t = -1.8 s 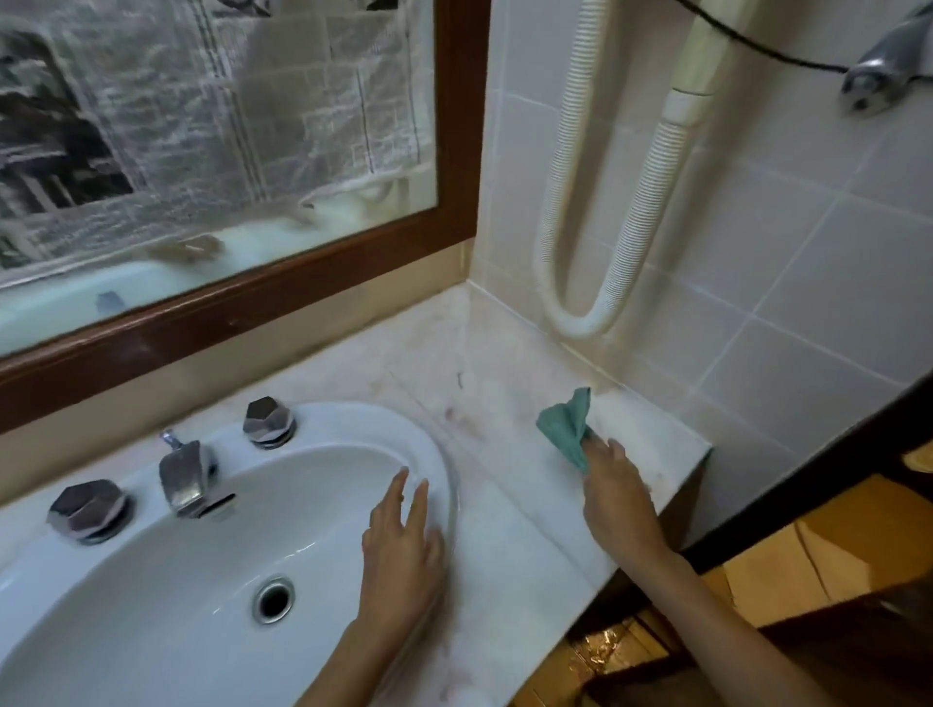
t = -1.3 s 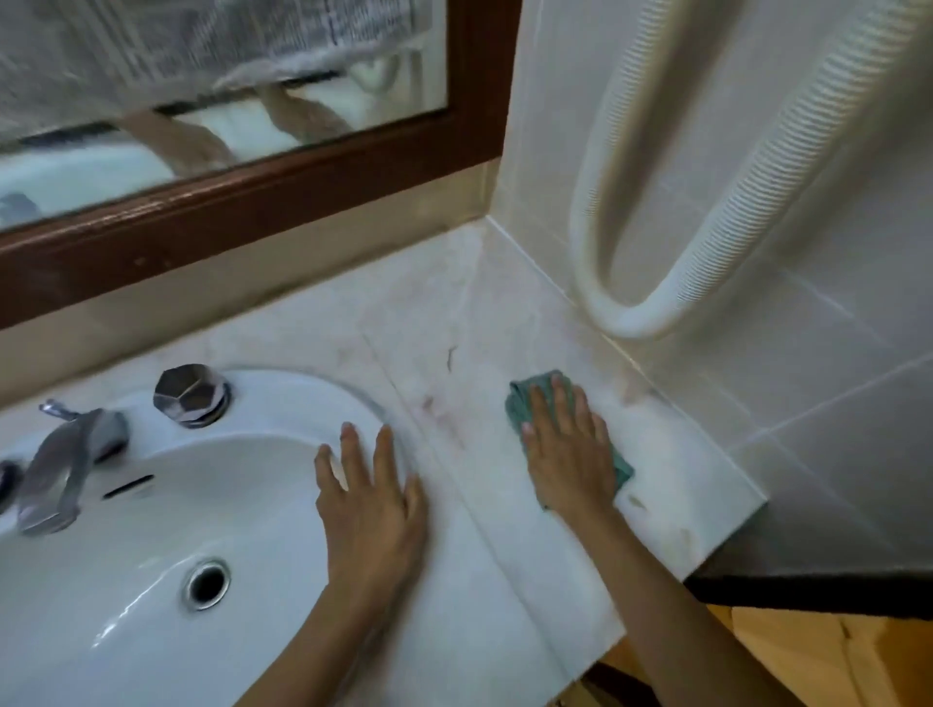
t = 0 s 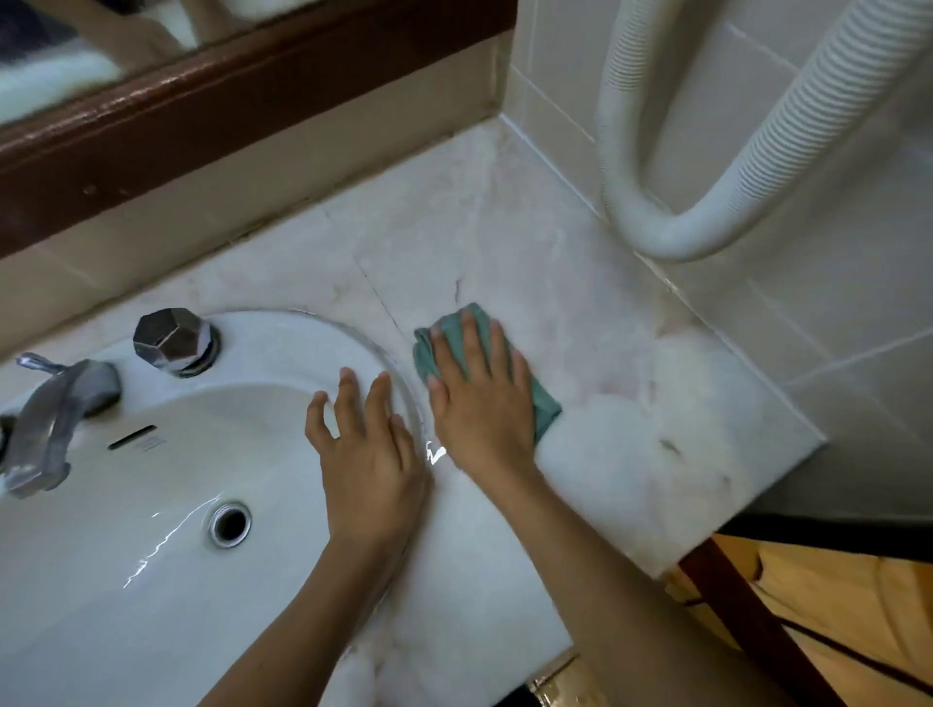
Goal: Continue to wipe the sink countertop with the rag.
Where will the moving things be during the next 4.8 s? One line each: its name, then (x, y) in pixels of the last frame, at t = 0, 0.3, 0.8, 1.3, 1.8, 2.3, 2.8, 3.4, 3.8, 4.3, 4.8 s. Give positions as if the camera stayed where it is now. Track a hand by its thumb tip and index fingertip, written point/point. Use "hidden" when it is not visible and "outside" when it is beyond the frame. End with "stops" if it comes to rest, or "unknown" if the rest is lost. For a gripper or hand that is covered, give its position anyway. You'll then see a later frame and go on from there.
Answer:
green rag: (481, 375) (652, 368) (478, 432) (631, 347) (572, 341) (491, 389) (657, 467) (530, 623) (550, 492) outside outside
left hand: (389, 420)/(382, 385) (390, 418)/(384, 386) (387, 419)/(378, 384) (385, 423)/(375, 387) (393, 421)/(380, 385) (390, 436)/(378, 402) (300, 608)/(315, 589) (295, 621)/(314, 595) (296, 618)/(313, 597) outside outside
right hand: (439, 379)/(445, 335) (610, 352)/(626, 317) (429, 448)/(432, 395) (593, 328)/(617, 289) (531, 335)/(541, 295) (446, 395)/(449, 355) (613, 444)/(643, 398) (482, 609)/(496, 537) (499, 480)/(526, 423) outside/(375, 635) outside

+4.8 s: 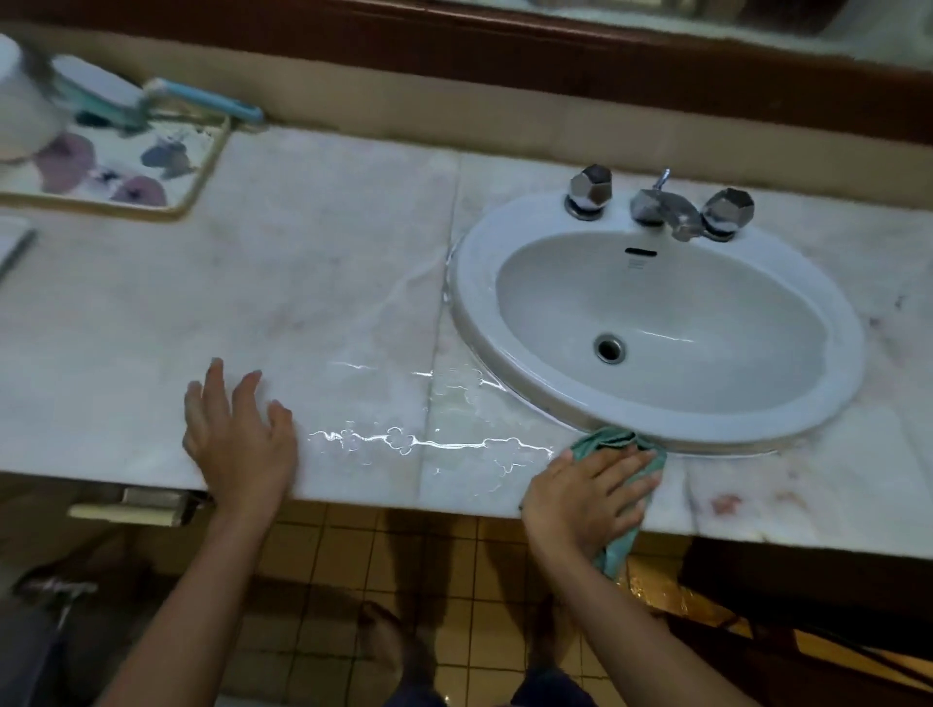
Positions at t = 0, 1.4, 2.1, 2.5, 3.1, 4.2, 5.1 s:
green rag: (609, 487) (419, 294) (406, 243) (264, 287) (185, 296) (189, 392) (380, 281)
left hand: (274, 410)/(259, 383) (246, 388)/(246, 368) (161, 357)/(152, 335) (152, 351)/(147, 333) (49, 438)/(37, 408) (25, 448)/(11, 411) (163, 387)/(143, 364)
right hand: (567, 456)/(625, 455) (385, 288)/(412, 255) (376, 246)/(389, 219) (228, 303)/(231, 265) (137, 311)/(143, 271) (165, 425)/(141, 389) (340, 280)/(362, 248)

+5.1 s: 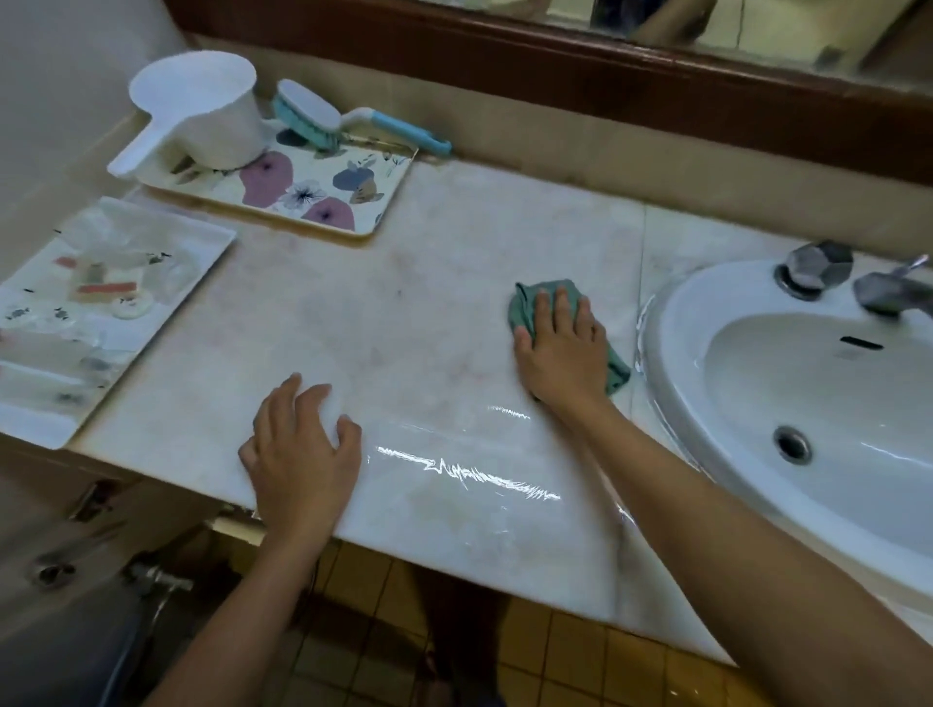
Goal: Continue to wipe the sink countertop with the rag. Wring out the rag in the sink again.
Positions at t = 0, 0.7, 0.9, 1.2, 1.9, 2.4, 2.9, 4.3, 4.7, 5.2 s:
green rag: (563, 337) (590, 370) (508, 446) (645, 541) outside outside outside outside outside outside
left hand: (343, 421)/(325, 394) (337, 417)/(322, 390) (340, 418)/(323, 391) (346, 435)/(328, 411) (925, 588)/outside outside outside outside outside outside
right hand: (523, 330)/(546, 297) (540, 371)/(567, 328) (459, 459)/(473, 401) (607, 563)/(583, 503) outside outside outside outside outside outside

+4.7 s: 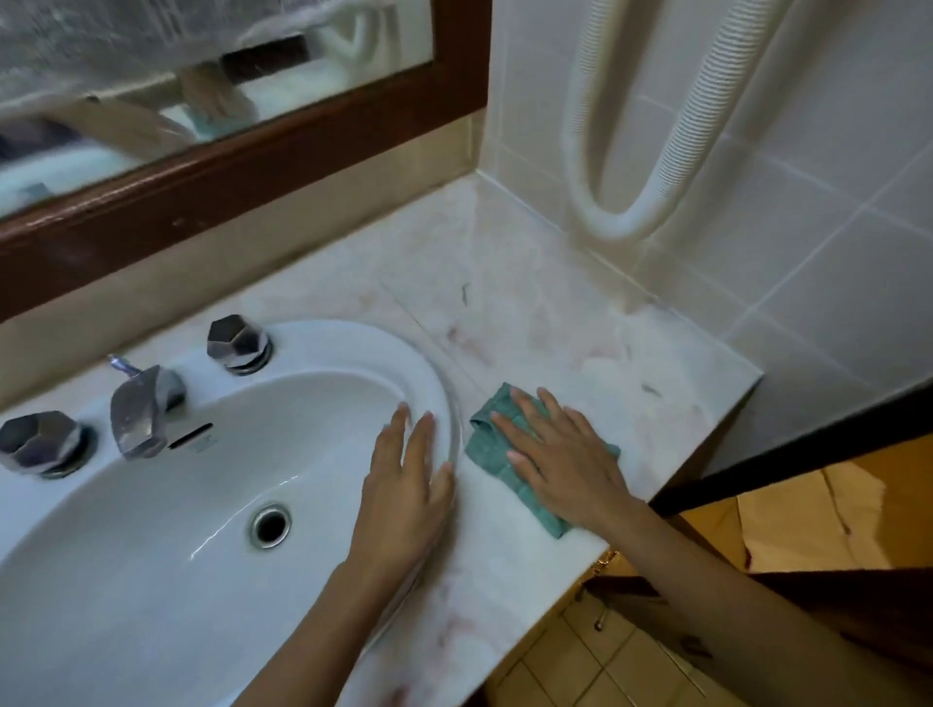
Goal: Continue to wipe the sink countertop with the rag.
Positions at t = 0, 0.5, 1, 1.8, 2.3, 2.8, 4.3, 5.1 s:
green rag: (532, 455) (488, 250) (498, 401) (623, 438) (573, 504) (532, 496) outside outside
left hand: (447, 460)/(428, 411) (450, 462)/(433, 414) (454, 460)/(438, 411) (444, 468)/(429, 423) (445, 468)/(430, 424) (384, 588)/(388, 549) outside outside
right hand: (512, 448)/(498, 408) (461, 250)/(476, 224) (467, 403)/(473, 362) (603, 427)/(610, 388) (539, 510)/(544, 450) (489, 496)/(501, 437) outside outside

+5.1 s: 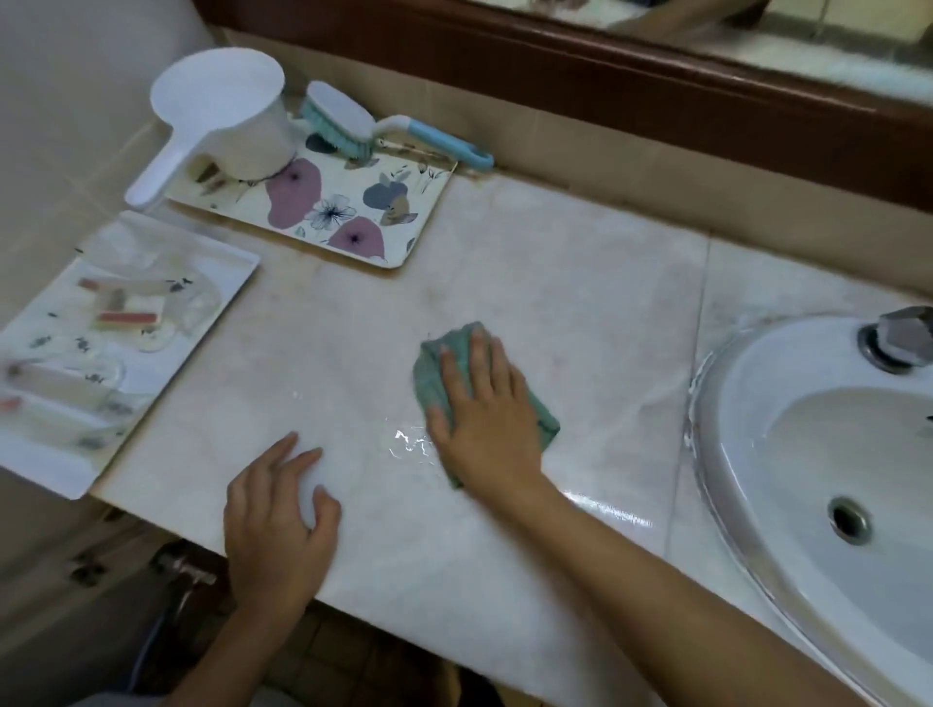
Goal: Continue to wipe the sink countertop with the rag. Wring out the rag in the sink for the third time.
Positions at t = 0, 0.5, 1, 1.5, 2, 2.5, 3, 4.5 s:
green rag: (478, 401) (502, 313) (469, 374) (477, 493) (515, 568) (673, 611) (601, 330) outside
left hand: (319, 490)/(315, 452) (317, 491)/(316, 454) (238, 465)/(234, 432) (234, 464)/(233, 433) (253, 461)/(258, 438) (413, 446)/(427, 424) (447, 429)/(448, 399) outside
right hand: (438, 401)/(453, 346) (463, 303)/(489, 265) (434, 380)/(423, 333) (455, 523)/(436, 461) (469, 592)/(479, 516) (615, 600)/(648, 533) (561, 334)/(574, 293) outside

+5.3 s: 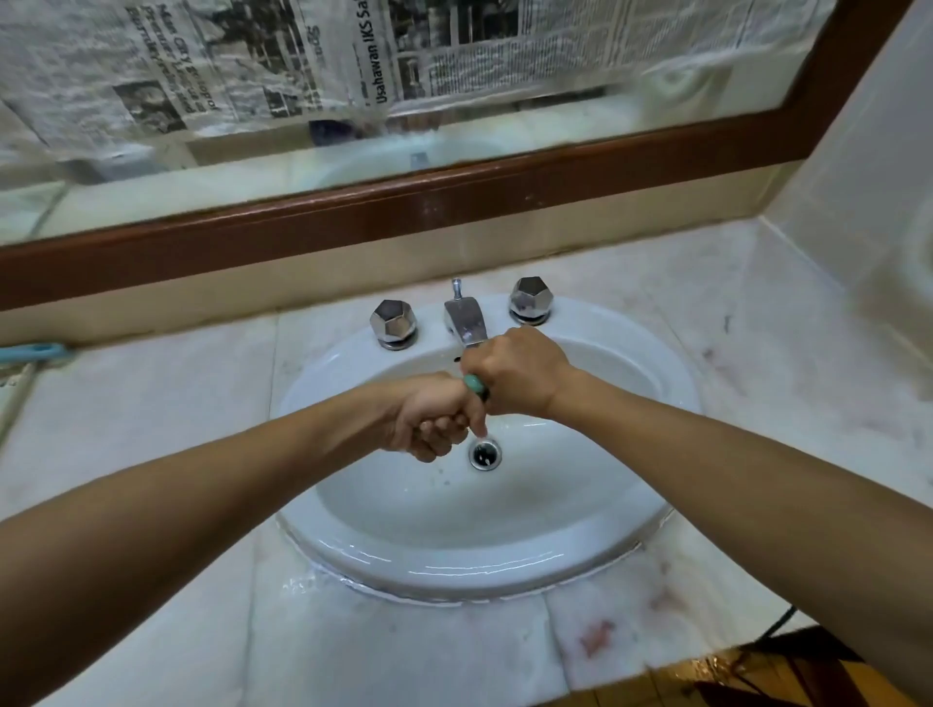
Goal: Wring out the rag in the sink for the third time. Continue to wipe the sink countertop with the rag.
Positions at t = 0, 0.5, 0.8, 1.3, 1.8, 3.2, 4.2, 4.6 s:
green rag: (475, 386) (506, 456) (496, 460) (477, 422) (487, 393) (175, 497) (118, 501) (204, 469)
left hand: (477, 433)/(452, 412) (450, 443)/(456, 423) (439, 429)/(468, 400) (458, 446)/(442, 450) (492, 437)/(473, 426) outside outside outside
right hand: (504, 419)/(496, 392) (482, 483)/(476, 476) (471, 478)/(464, 475) (501, 433)/(482, 404) (511, 400)/(483, 347) (151, 507)/(144, 464) (77, 518)/(87, 470) (169, 475)/(174, 433)

